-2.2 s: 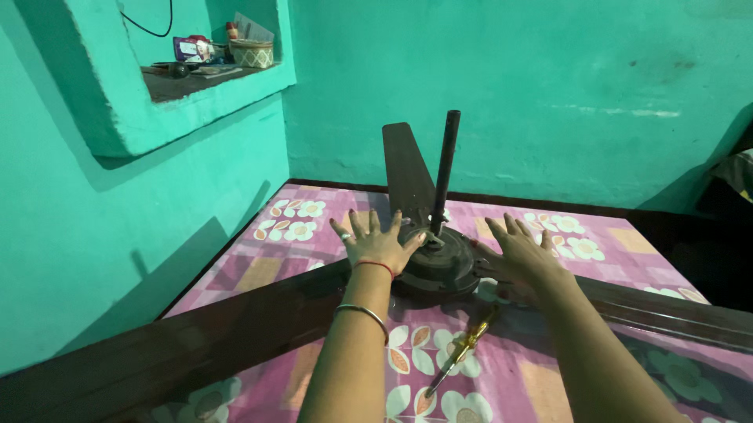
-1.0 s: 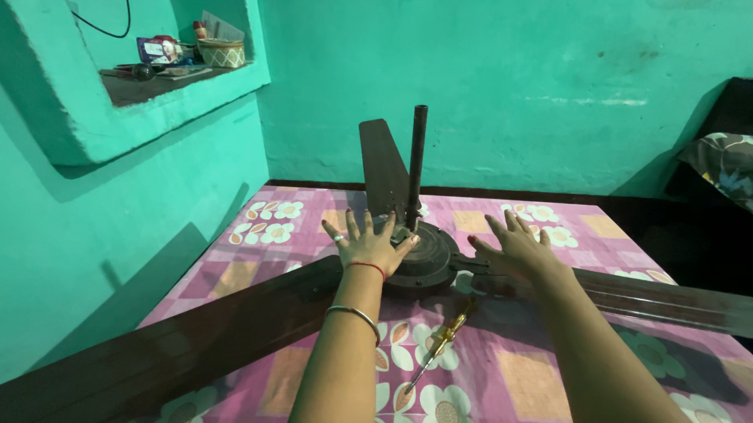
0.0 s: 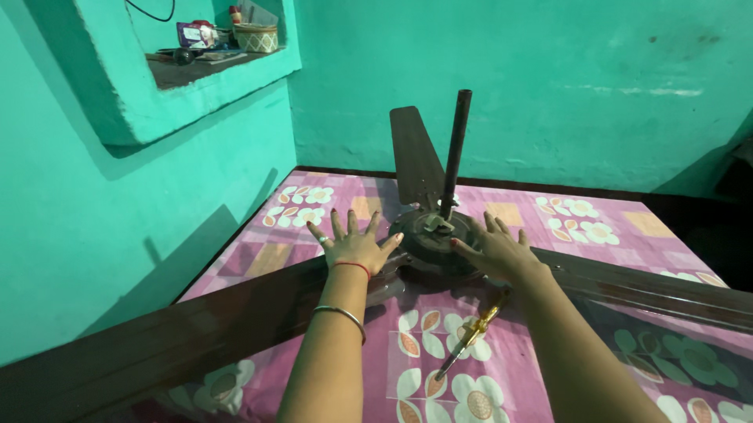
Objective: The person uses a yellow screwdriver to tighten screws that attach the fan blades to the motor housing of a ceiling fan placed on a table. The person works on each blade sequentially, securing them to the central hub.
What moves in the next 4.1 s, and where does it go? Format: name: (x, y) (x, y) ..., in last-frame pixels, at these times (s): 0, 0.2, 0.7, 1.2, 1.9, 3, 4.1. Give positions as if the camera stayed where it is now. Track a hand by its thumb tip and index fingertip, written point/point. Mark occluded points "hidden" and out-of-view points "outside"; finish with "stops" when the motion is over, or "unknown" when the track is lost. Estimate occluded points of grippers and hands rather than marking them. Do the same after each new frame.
left hand: (399, 236)/(376, 211) (410, 236)/(386, 209) (430, 190)/(409, 186) (343, 223)/(384, 197) (458, 225)/(427, 183) (394, 276)/(406, 224) (387, 266)/(409, 226)
right hand: (452, 245)/(472, 217) (465, 243)/(484, 214) (518, 211)/(508, 206) (593, 244)/(522, 212) (468, 228)/(493, 197) (498, 301)/(506, 255) (493, 303)/(511, 273)

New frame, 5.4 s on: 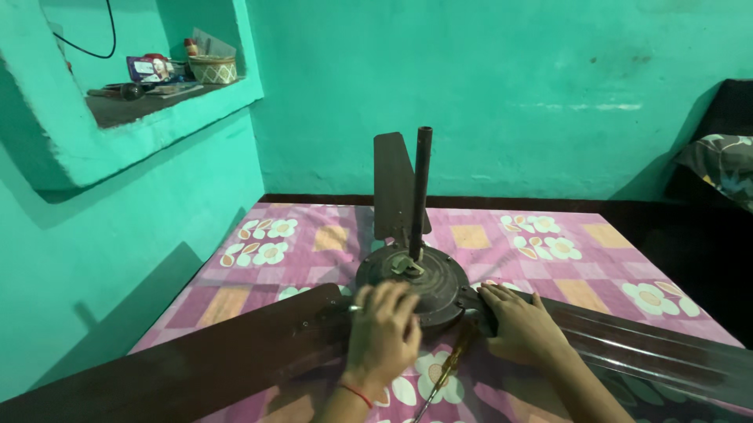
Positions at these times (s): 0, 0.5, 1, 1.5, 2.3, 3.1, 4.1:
yellow screwdriver: (447, 370) (470, 353) (403, 255) (410, 252) (380, 250) (423, 258) (421, 255)
left hand: (413, 320)/(413, 296) (455, 381)/(454, 365) (410, 262)/(399, 213) (416, 256)/(417, 202) (389, 244)/(368, 191) (432, 255)/(427, 195) (436, 247)/(422, 199)
right hand: (491, 340)/(485, 284) (487, 340)/(484, 286) (454, 343)/(465, 274) (424, 328)/(421, 315) (427, 335)/(421, 318) stops

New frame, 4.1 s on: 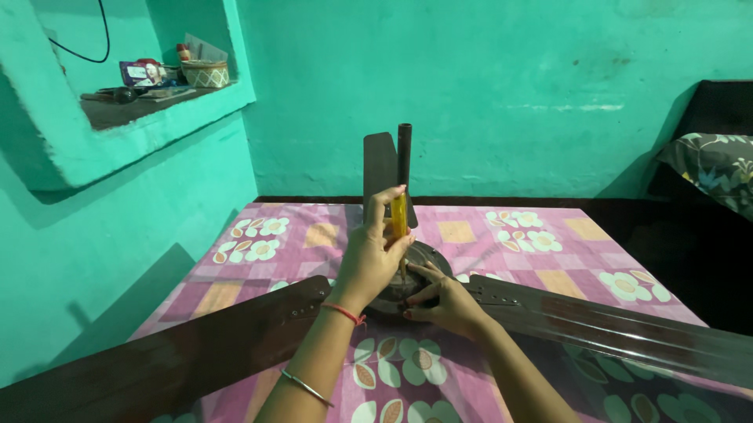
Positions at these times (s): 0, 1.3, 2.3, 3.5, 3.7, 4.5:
left hand: (413, 234)/(399, 189) (430, 221)/(428, 181) (419, 233)/(403, 173) (400, 290)/(372, 263) stops
right hand: (410, 320)/(407, 304) (410, 317)/(405, 302) (410, 198)/(423, 164) (400, 215)/(405, 175) (399, 219)/(408, 178) (401, 223)/(409, 177)

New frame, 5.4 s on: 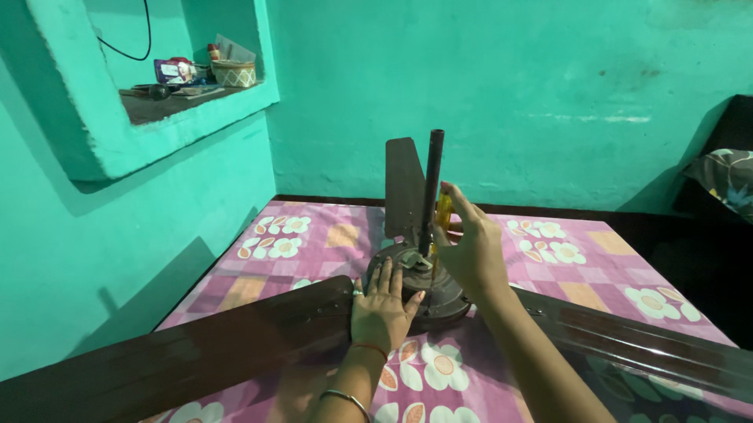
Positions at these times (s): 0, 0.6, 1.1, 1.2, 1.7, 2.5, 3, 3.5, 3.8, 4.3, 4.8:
right hand: (431, 225)/(442, 180) (425, 230)/(438, 184) (422, 229)/(435, 183) (426, 232)/(440, 187) (429, 234)/(443, 185) (422, 234)/(434, 185) (422, 235)/(442, 184) (418, 234)/(432, 185) (419, 234)/(434, 175) (422, 235)/(442, 180) (435, 237)/(456, 177)

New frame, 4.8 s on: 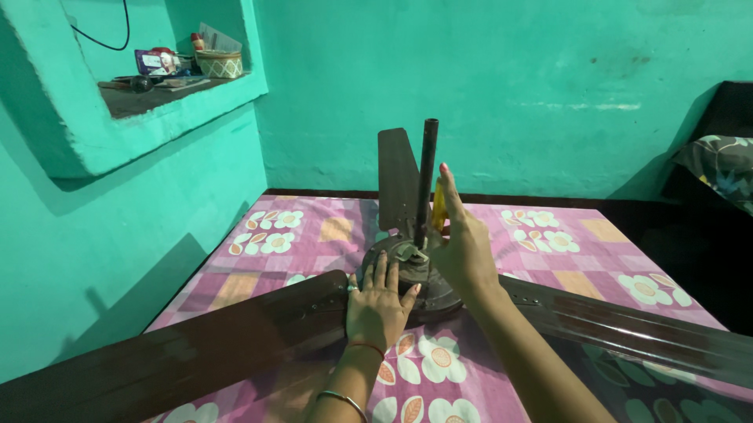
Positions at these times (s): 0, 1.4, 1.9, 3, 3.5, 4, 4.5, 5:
left hand: (416, 287)/(392, 259) (416, 289)/(391, 260) (415, 289)/(392, 260) (416, 289)/(392, 260) (414, 289)/(392, 261) (414, 288)/(392, 260) (413, 231)/(402, 211) (446, 220)/(446, 171)
right hand: (429, 227)/(449, 166) (423, 230)/(448, 172) (422, 232)/(444, 172) (427, 233)/(450, 173) (429, 237)/(451, 174) (424, 241)/(453, 174) (424, 256)/(426, 232) (426, 309)/(425, 290)

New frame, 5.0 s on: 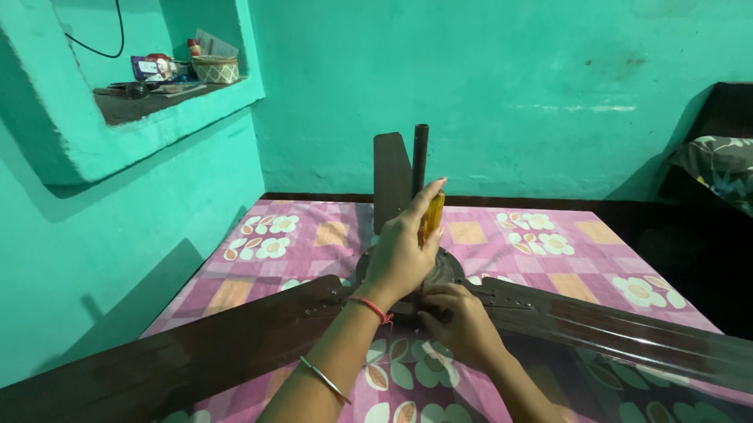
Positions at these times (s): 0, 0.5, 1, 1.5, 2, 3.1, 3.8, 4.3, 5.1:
left hand: (441, 227)/(440, 177) (448, 236)/(447, 186) (445, 234)/(445, 183) (440, 229)/(435, 187) (440, 230)/(445, 180) (447, 232)/(454, 184) (445, 229)/(449, 184) stops

